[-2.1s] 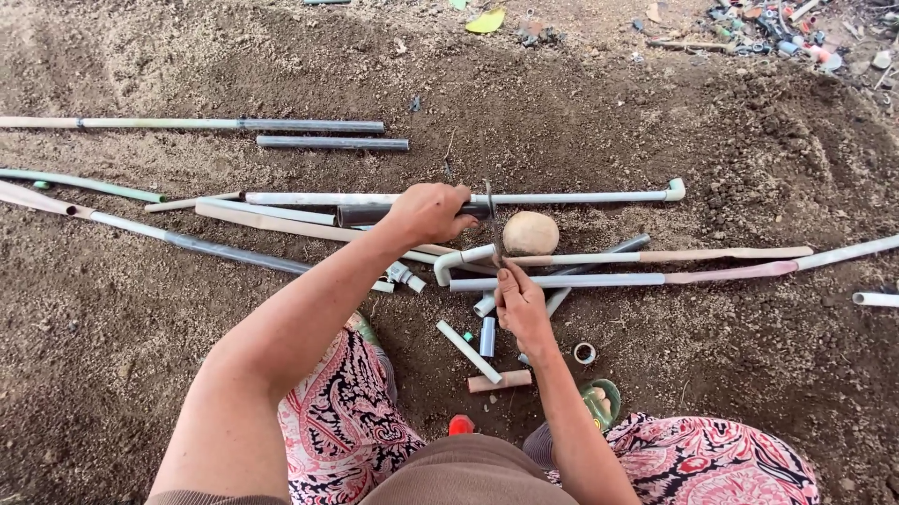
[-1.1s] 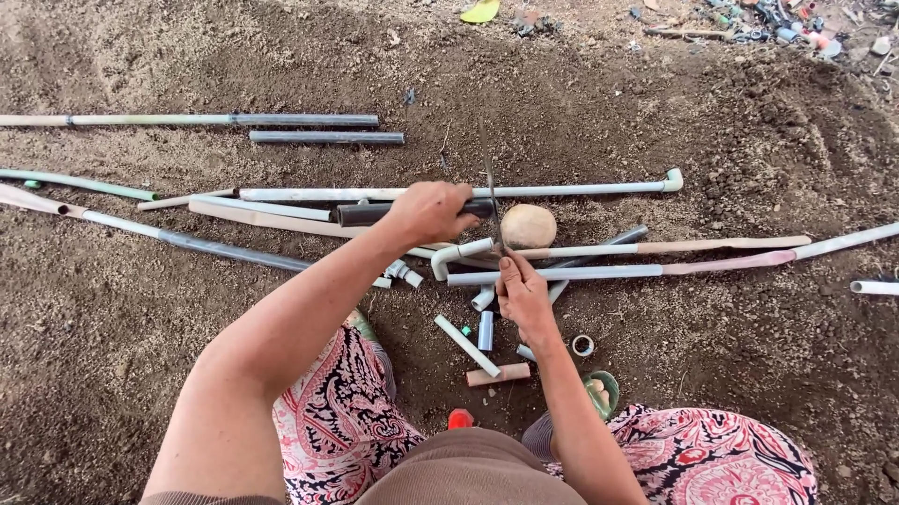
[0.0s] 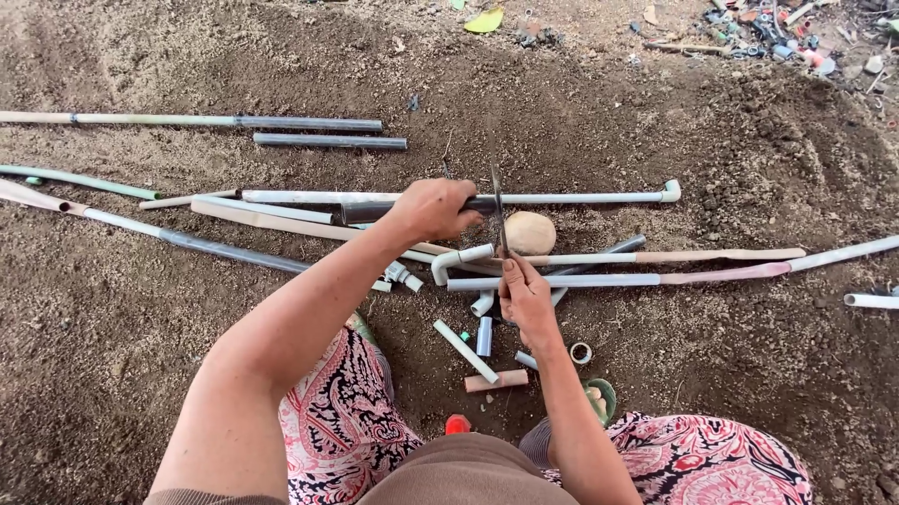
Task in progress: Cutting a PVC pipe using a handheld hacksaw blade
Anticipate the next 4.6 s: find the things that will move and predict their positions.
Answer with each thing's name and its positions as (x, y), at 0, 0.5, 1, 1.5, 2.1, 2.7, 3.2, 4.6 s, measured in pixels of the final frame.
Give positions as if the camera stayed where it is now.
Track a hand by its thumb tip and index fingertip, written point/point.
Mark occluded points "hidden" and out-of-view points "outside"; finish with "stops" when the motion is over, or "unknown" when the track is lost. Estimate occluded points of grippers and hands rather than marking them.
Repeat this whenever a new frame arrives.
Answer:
dark gray PVC pipe: (419, 209) (412, 205) (411, 210) (415, 215) (422, 217) (413, 213) (422, 222) (430, 233)
left hand: (476, 220)/(463, 207) (468, 215)/(458, 205) (469, 223)/(457, 208) (474, 233)/(461, 217) (477, 238)/(472, 221) (468, 225)/(457, 210) (477, 239)/(469, 224) (484, 247)/(477, 225)

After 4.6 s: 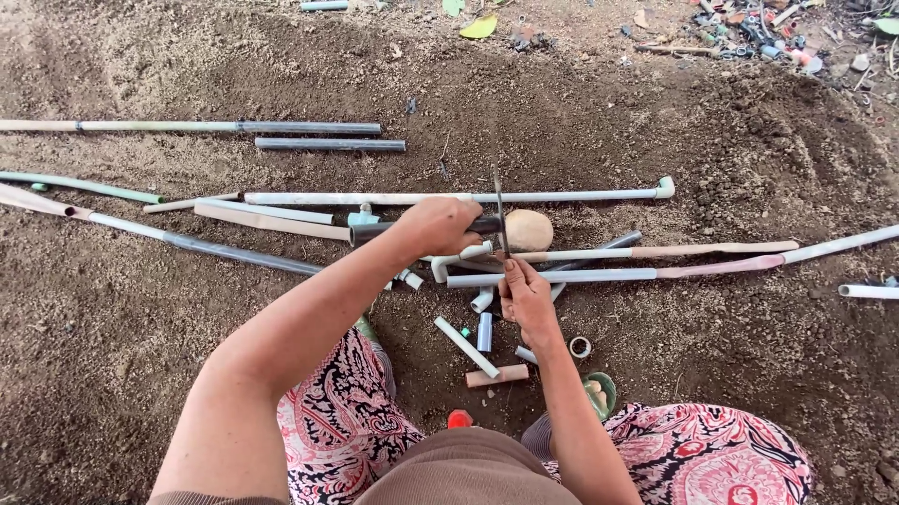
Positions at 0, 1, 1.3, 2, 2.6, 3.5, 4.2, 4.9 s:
dark gray PVC pipe: (426, 230) (424, 221) (424, 228) (417, 230) (406, 216) (396, 217) (387, 217) (388, 216)
hacksaw blade with black handle: (501, 219) (502, 209) (501, 211) (493, 214) (505, 218) (480, 243) (468, 241) (462, 242)
left hand: (480, 243)/(473, 222) (479, 239)/(472, 218) (480, 245)/(473, 221) (472, 251)/(468, 229) (465, 216)/(449, 209) (457, 217)/(447, 207) (451, 217)/(441, 210) (452, 219)/(442, 215)
right hand: (508, 258)/(495, 254) (506, 256)/(493, 250) (506, 255)/(492, 252) (500, 260)/(486, 259) (513, 268)/(496, 265) (499, 300)/(486, 289) (487, 308)/(480, 295) (478, 309)/(470, 294)

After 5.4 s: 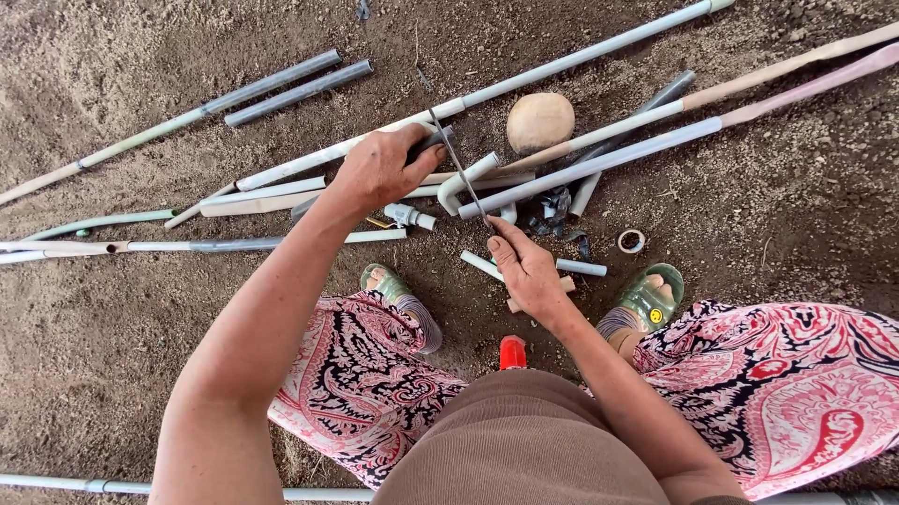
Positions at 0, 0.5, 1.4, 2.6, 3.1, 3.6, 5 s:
dark gray PVC pipe: (372, 173) (380, 175) (375, 169) (343, 181) (375, 170) (377, 198) (409, 190)
hacksaw blade with black handle: (458, 166) (461, 159) (494, 154) (667, 123) (637, 122) (683, 144) (489, 173)
left hand: (441, 154)/(434, 146) (448, 160)/(440, 148) (448, 159)/(432, 146) (411, 165)/(395, 164) (441, 159)/(426, 132) (468, 198)/(460, 152) (475, 167)/(466, 151)
right hand: (491, 240)/(485, 222) (495, 238)/(489, 219) (517, 221)/(511, 204) (635, 194)/(638, 170) (613, 211)/(623, 181) (613, 223)/(619, 201) (518, 243)/(519, 211)

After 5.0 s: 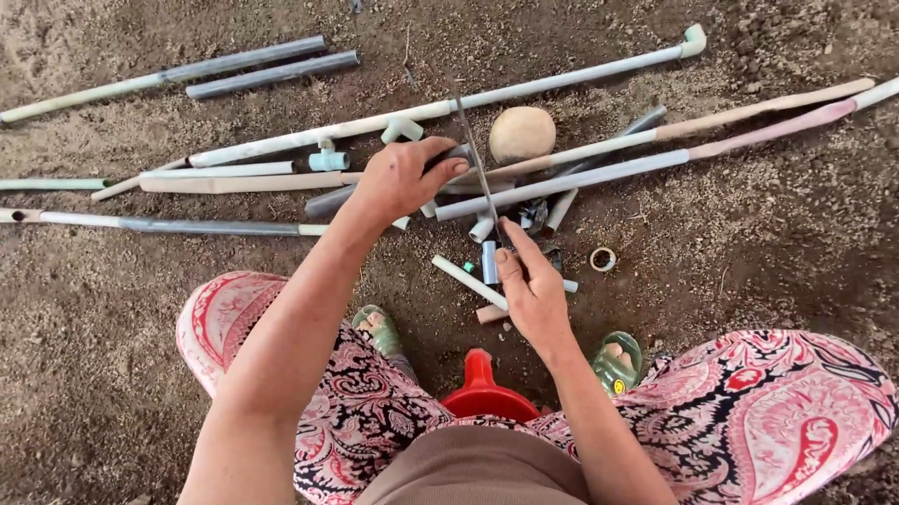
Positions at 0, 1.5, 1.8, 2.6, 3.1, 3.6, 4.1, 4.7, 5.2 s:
dark gray PVC pipe: (391, 181) (406, 174) (412, 176) (398, 171) (401, 171) (405, 171) (404, 170) (403, 170) (410, 176)
left hand: (464, 164)/(454, 148) (482, 165)/(473, 146) (487, 170)/(479, 150) (472, 154)/(463, 137) (474, 157)/(465, 141) (479, 161)/(472, 141) (480, 160)/(471, 141) (478, 156)/(469, 138) (484, 168)/(476, 147)

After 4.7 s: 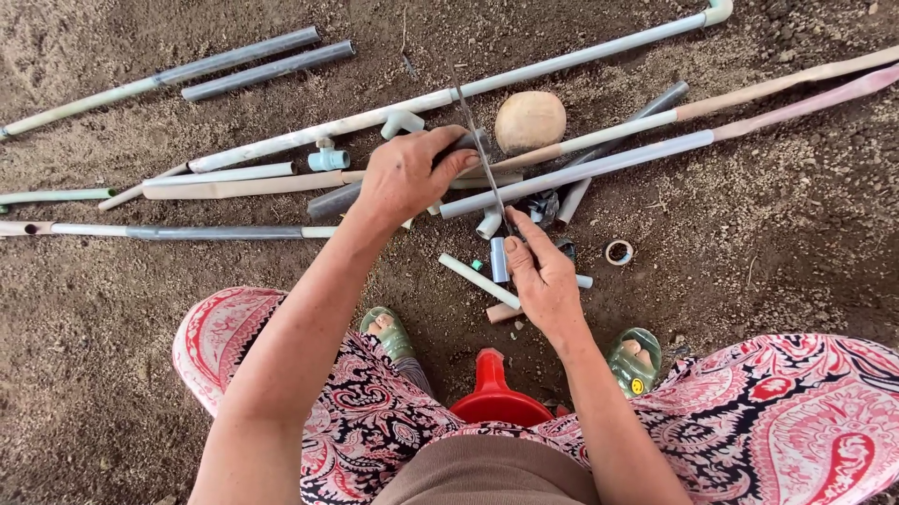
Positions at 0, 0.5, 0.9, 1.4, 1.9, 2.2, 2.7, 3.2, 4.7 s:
dark gray PVC pipe: (398, 174) (405, 179) (409, 183) (408, 182) (404, 180) (405, 185) (404, 183) (412, 187) (399, 179)
left hand: (474, 155)/(465, 136) (481, 168)/(473, 145) (485, 172)/(479, 150) (484, 170)/(477, 150) (477, 162)/(468, 141) (478, 173)/(472, 150) (479, 171)/(470, 147) (489, 177)/(481, 154) (479, 163)/(468, 145)

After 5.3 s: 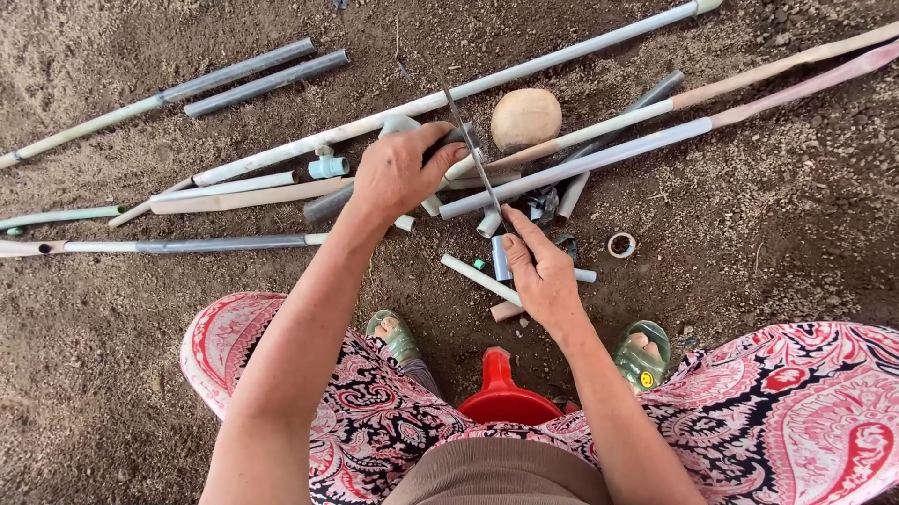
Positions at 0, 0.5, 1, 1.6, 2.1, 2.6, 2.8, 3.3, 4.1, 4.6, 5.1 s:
dark gray PVC pipe: (391, 174) (409, 188) (408, 183) (391, 176) (399, 181) (388, 174) (399, 180) (404, 187) (381, 170) (396, 175) (388, 172)
left hand: (464, 151)/(454, 133) (485, 176)/(476, 152) (477, 169)/(472, 152) (463, 163)/(457, 146) (473, 174)/(463, 152) (459, 154)/(450, 139) (472, 172)/(465, 153) (478, 181)/(467, 158) (455, 140)/(442, 126) (472, 164)/(461, 143) (459, 150)/(451, 134)

